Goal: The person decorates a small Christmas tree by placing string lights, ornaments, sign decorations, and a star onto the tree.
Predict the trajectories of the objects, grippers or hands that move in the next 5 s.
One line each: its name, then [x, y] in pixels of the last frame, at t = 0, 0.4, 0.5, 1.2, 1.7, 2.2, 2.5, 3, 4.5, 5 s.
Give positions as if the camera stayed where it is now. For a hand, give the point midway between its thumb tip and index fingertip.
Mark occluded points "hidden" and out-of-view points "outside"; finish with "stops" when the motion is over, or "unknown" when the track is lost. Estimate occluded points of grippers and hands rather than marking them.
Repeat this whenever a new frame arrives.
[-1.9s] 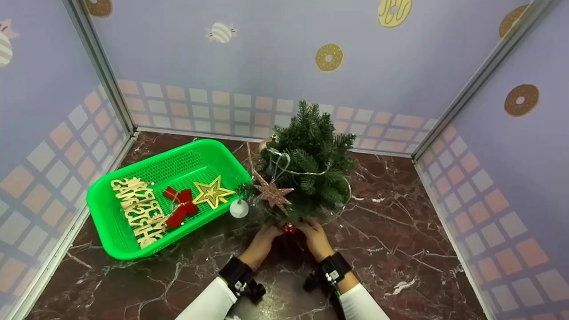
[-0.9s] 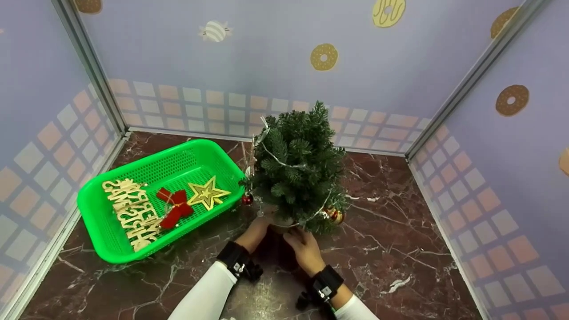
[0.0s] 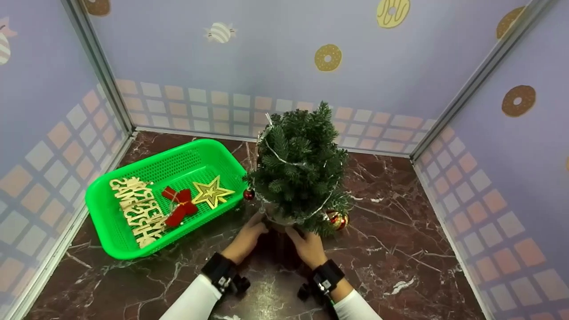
red velvet bow: [180, 204] [180, 204] [180, 204] [180, 204] [191, 205] [191, 198] [191, 179] [201, 157] [274, 250] [282, 219]
left hand: [264, 215] [256, 236] [253, 237] [206, 184] [187, 207] [186, 198] [185, 180] [195, 155] [262, 247] [268, 219]
right hand: [285, 218] [283, 215] [283, 216] [284, 217] [285, 219] [284, 216] [284, 217] [286, 217] [282, 252] [294, 225]

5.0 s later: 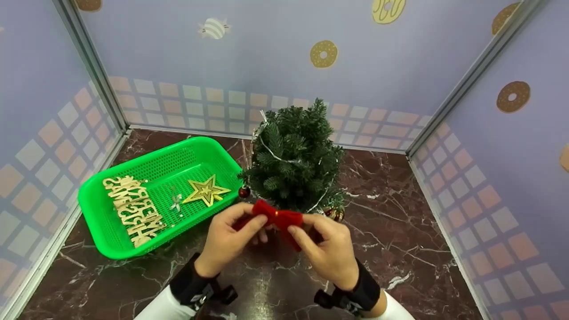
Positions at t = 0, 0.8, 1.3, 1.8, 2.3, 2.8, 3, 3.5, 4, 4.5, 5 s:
red velvet bow: [276, 217] [278, 209] [276, 210] [272, 204] [273, 203] [271, 206] [269, 207] [274, 205] stops
left hand: [263, 217] [267, 209] [265, 212] [260, 205] [260, 199] [255, 205] [256, 206] [266, 200] [272, 198] [273, 199] [274, 201]
right hand: [289, 223] [293, 210] [291, 212] [289, 206] [286, 211] [283, 205] [279, 203] [280, 206] [286, 207] [281, 213] [288, 217]

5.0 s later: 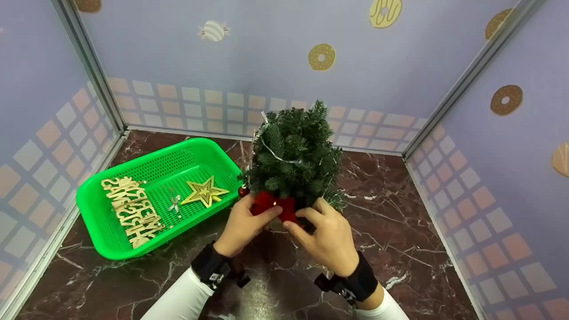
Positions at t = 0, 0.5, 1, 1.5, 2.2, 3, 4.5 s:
Merry Christmas sign: [132, 212] [132, 212] [132, 212] [132, 212] [132, 212] [132, 212] [147, 214]
left hand: [274, 202] [270, 208] [271, 206] [273, 203] [241, 211] [159, 178] [153, 196]
right hand: [288, 218] [290, 215] [293, 217] [296, 213] [341, 198] [312, 222] [281, 228]

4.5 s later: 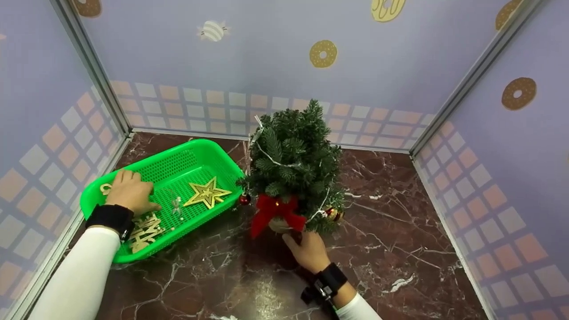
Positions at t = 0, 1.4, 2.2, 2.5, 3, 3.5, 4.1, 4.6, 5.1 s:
Merry Christmas sign: [141, 220] [163, 206] [183, 226] [178, 260] [209, 275] [237, 262] [252, 225] [271, 198] [279, 195]
left hand: [156, 198] [166, 142] [216, 136] [238, 144] [271, 175] [295, 196] [257, 178] [249, 205] [260, 198]
right hand: [284, 229] [296, 228] [335, 208] [324, 197] [297, 195] [303, 208] [319, 199] [336, 187] [337, 186]

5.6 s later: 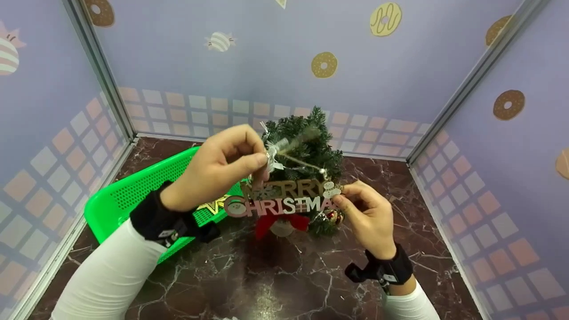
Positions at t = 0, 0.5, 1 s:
left hand: [262, 160] [287, 135] unknown

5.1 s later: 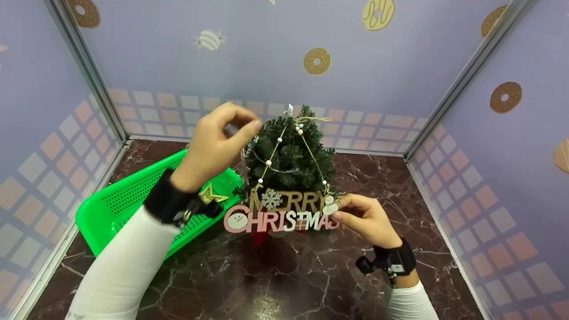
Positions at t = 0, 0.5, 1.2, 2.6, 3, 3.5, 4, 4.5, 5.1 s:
gold star topper: [209, 196] [209, 196] [209, 196] [209, 196] [209, 196] [209, 196] [209, 196] [201, 200] [188, 175]
left hand: [257, 124] [249, 215] [249, 217] [195, 189] [191, 188] [188, 181] [195, 183] [195, 206] [184, 178]
right hand: [332, 212] [333, 212] [334, 209] [320, 219] [328, 208] [332, 200] stops

